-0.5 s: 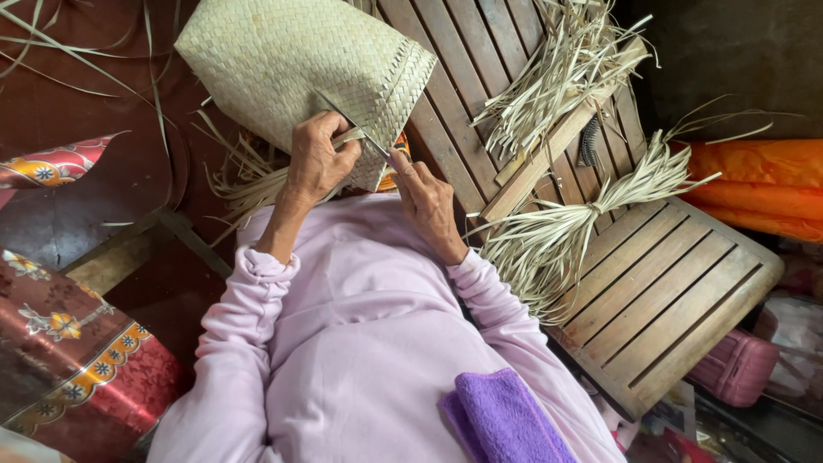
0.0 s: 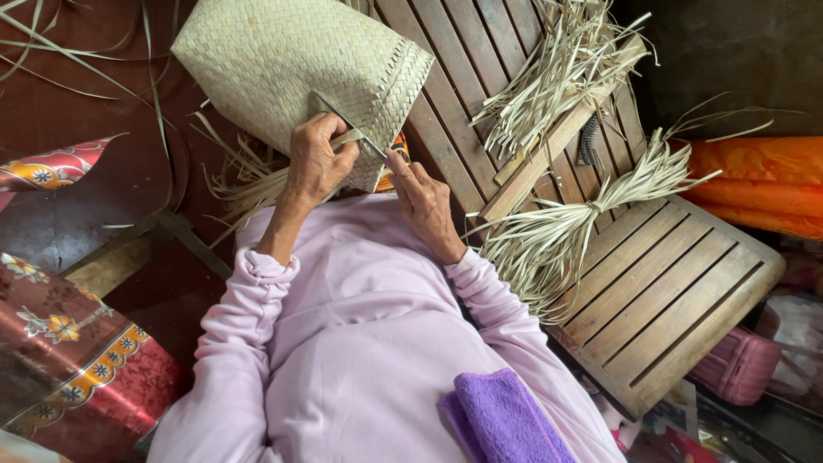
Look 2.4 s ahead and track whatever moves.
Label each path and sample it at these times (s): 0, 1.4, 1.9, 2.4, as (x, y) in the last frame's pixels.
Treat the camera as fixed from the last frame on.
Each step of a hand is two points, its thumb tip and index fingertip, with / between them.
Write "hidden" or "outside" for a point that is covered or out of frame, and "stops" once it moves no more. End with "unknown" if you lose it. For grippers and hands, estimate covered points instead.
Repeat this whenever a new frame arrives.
small knife with purple handle: (361, 136) (347, 123) (402, 119) (419, 126)
left hand: (350, 140)/(343, 141) (353, 142)/(350, 140) (367, 135)/(354, 128) (371, 145)/(358, 137)
right hand: (392, 177)/(386, 152) (378, 163)/(371, 138) (402, 172)/(403, 154) (379, 156)/(383, 145)

